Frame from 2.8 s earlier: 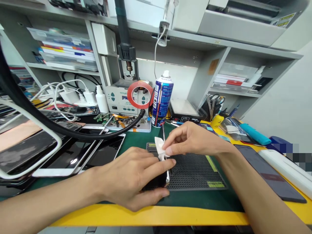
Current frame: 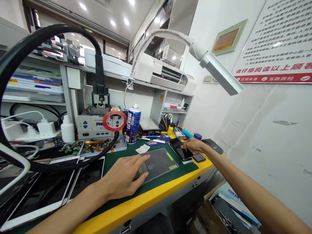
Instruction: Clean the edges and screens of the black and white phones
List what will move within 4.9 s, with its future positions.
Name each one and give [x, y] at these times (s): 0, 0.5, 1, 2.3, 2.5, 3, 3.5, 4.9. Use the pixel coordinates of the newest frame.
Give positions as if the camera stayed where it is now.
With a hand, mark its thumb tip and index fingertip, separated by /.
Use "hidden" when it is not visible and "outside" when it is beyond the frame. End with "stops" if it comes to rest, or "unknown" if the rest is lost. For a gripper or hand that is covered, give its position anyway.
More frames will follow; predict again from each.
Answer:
left hand: [146, 173]/[152, 156] [146, 174]/[152, 157] [146, 175]/[151, 158] [145, 176]/[151, 159] [146, 176]/[151, 159] [146, 176]/[151, 160] [146, 176]/[151, 161] [129, 160]/[129, 164]

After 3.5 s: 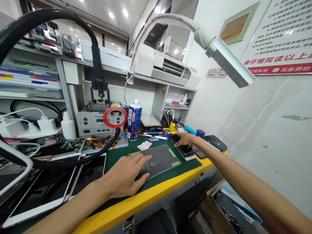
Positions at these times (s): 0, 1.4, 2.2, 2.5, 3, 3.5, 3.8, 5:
white cleaning wipe: [145, 146] [145, 146] [145, 146] [145, 146] [145, 146] [143, 146] [145, 136] [139, 144]
white phone: [89, 174] [89, 174] [122, 180] [145, 143] [133, 150] [128, 152] [133, 152] [129, 154]
left hand: [148, 174]/[153, 158] [130, 157]/[130, 162] [118, 127]/[119, 133] [131, 135]/[136, 143] [131, 138]/[131, 141] [134, 141]/[131, 140] [139, 144]/[139, 146] [136, 149]/[137, 154]

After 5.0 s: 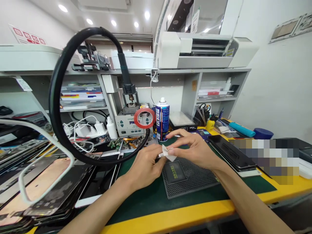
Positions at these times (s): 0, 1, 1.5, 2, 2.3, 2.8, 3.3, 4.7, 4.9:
white cleaning wipe: [169, 153] [189, 147] [210, 158] stops
white phone: [160, 156] [162, 160] [162, 173] [164, 175] [160, 172] [159, 170] [159, 170] [164, 171] [163, 173]
white toothbrush: [195, 141] [195, 141] [195, 141] [180, 136] [176, 137] [170, 143] [171, 143] [175, 142] [175, 143]
left hand: [166, 155]/[168, 162] [167, 149]/[166, 150] [168, 155]/[167, 155] [168, 153]/[168, 156] [163, 150]/[163, 153] [160, 149]/[158, 153] [160, 148]/[159, 151] [165, 153]/[163, 153] [161, 154]/[155, 153]
right hand: [169, 153]/[167, 151] [185, 141]/[185, 145] [193, 135]/[193, 138] [186, 139]/[184, 137] [181, 142]/[177, 141] [176, 144]/[174, 147] [175, 144]/[174, 148] [179, 138]/[184, 151] [179, 138]/[184, 151]

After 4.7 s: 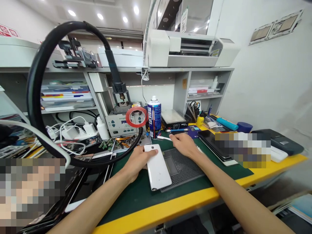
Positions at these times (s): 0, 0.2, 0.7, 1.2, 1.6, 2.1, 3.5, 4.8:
white toothbrush: [167, 138] [168, 140] [167, 145] stops
left hand: [157, 149]/[156, 150] [154, 151]/[148, 151] [154, 152]/[148, 154] stops

